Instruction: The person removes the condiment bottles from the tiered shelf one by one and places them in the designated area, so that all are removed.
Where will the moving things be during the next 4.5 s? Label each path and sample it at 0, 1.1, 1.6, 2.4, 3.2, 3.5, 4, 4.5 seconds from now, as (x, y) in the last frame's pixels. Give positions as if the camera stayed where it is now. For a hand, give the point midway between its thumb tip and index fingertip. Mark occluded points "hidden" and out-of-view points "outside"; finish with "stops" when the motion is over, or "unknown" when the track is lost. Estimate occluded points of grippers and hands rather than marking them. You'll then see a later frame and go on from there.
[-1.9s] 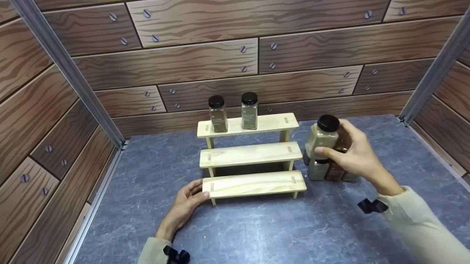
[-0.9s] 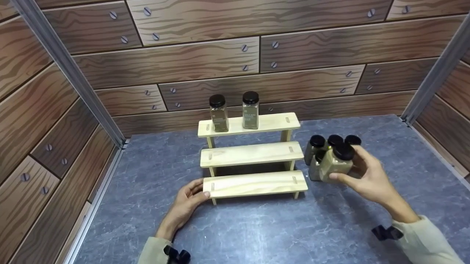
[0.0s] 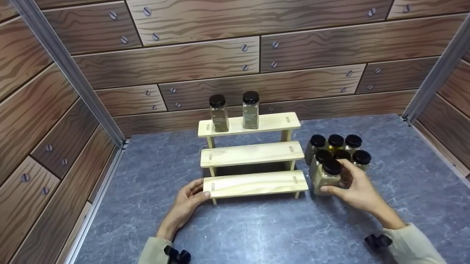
right hand: (328, 179) (327, 186) (327, 185) (328, 163) (294, 135) (280, 129) (269, 118) (257, 114)

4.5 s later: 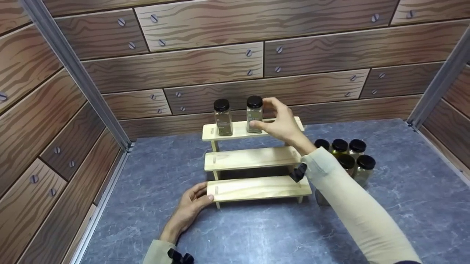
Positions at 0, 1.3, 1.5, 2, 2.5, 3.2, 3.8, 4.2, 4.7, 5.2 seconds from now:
black-capped glass jar of grey-green spice: (254, 114) (259, 115) (262, 116) (276, 120) (291, 129) (315, 138) (337, 147) (349, 154) (359, 160) (360, 169)
right hand: (261, 118) (264, 119) (267, 120) (280, 125) (294, 133) (318, 142) (339, 150) (351, 158) (361, 163) (362, 172)

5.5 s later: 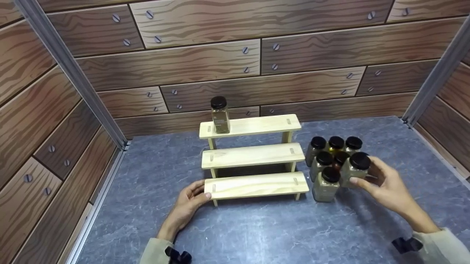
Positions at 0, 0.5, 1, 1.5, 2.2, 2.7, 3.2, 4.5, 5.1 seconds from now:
black-capped glass jar of grey-green spice: (355, 170) (350, 180) (347, 185) stops
right hand: (357, 173) (351, 180) (347, 185) (347, 185) (352, 173) (334, 155) (303, 143) (238, 119) (228, 117)

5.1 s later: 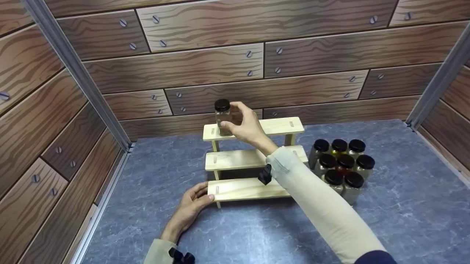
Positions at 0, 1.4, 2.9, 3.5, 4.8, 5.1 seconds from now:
black-capped glass jar of brown spice: (224, 117) (242, 117) (286, 134) (302, 140) (345, 151) (354, 156)
right hand: (231, 119) (248, 120) (292, 136) (307, 142) (351, 154) (360, 158)

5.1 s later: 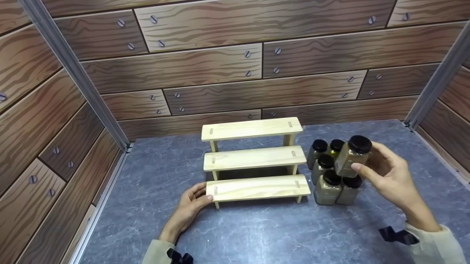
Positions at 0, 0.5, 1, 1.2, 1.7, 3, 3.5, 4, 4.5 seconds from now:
black-capped glass jar of brown spice: (352, 156) (369, 159) (376, 159) (378, 159) (380, 161) (373, 184) (368, 189) stops
right hand: (359, 159) (374, 161) (382, 161) (383, 162) (385, 163) (378, 185) (374, 192) stops

